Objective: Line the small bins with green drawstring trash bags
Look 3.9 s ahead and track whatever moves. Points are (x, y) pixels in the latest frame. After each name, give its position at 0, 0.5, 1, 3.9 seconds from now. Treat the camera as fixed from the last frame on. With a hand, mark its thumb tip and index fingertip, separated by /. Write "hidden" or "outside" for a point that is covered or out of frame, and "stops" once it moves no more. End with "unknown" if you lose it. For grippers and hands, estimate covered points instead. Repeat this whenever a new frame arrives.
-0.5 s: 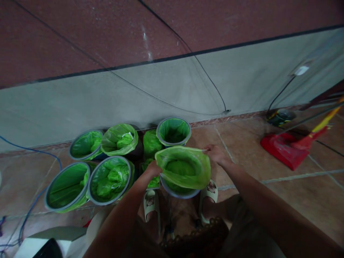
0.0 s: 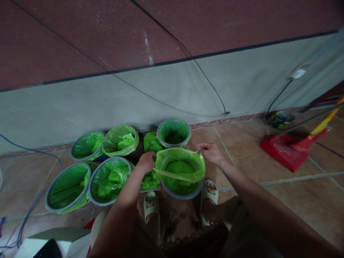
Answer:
left hand: (153, 164)/(157, 157) (167, 150)/(166, 143) (183, 150)/(185, 141) (180, 146)/(178, 137)
right hand: (199, 151)/(196, 148) (196, 149)/(195, 146) (174, 160)/(175, 159) unknown

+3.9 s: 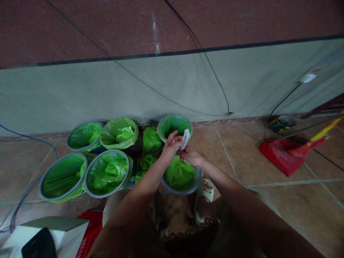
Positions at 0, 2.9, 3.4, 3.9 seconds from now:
left hand: (182, 143)/(181, 134) (181, 161)/(187, 159) (183, 158)/(185, 158) (184, 158)/(184, 160)

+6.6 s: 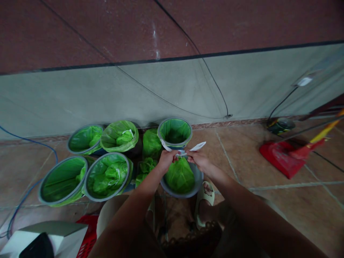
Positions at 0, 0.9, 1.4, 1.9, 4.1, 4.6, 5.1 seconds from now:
green trash bag with white drawstrings: (180, 176) (181, 179) (180, 177) (180, 177) (182, 177) (180, 177) (186, 180)
left hand: (178, 151)/(176, 158) (186, 160)/(188, 161) (184, 156)/(182, 158) (181, 159)/(180, 156) unknown
right hand: (183, 152)/(186, 153) (183, 152)/(179, 152) (183, 158)/(184, 162) (182, 161)/(183, 165) (188, 159)/(186, 159) (182, 165)/(180, 163) (185, 146)/(184, 154)

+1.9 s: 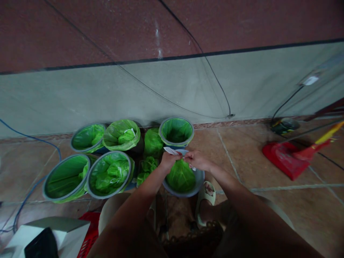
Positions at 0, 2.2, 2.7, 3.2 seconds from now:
right hand: (183, 160)/(184, 164) (189, 159)/(187, 159) (183, 164)/(182, 162) (187, 145)/(185, 153)

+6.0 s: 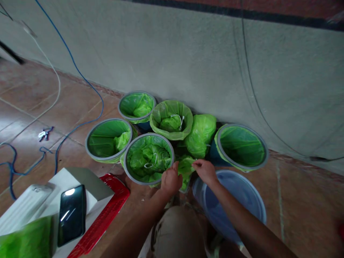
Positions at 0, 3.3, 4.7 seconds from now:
thin green trash bag: (185, 170) outside outside
right hand: (193, 166)/(192, 168) outside outside

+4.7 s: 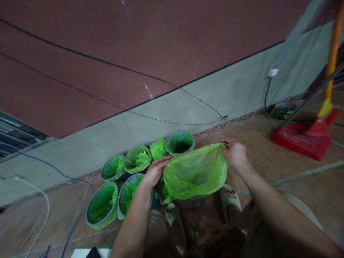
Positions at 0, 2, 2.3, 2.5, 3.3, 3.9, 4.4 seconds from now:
thin green trash bag: (195, 173) (185, 175) (185, 189) (181, 202) (175, 209) (185, 206) (190, 192)
left hand: (169, 162)/(172, 159) (145, 184)/(153, 183) (162, 191)/(175, 190) (163, 195)/(164, 197) (125, 226)/(127, 214) (131, 209)/(131, 196) (140, 210)/(140, 195)
right hand: (224, 145)/(220, 142) (222, 208)/(211, 202) (205, 245)/(199, 240) (194, 244)/(195, 235) (216, 182)/(201, 200) (238, 184)/(233, 171) (245, 179)/(236, 168)

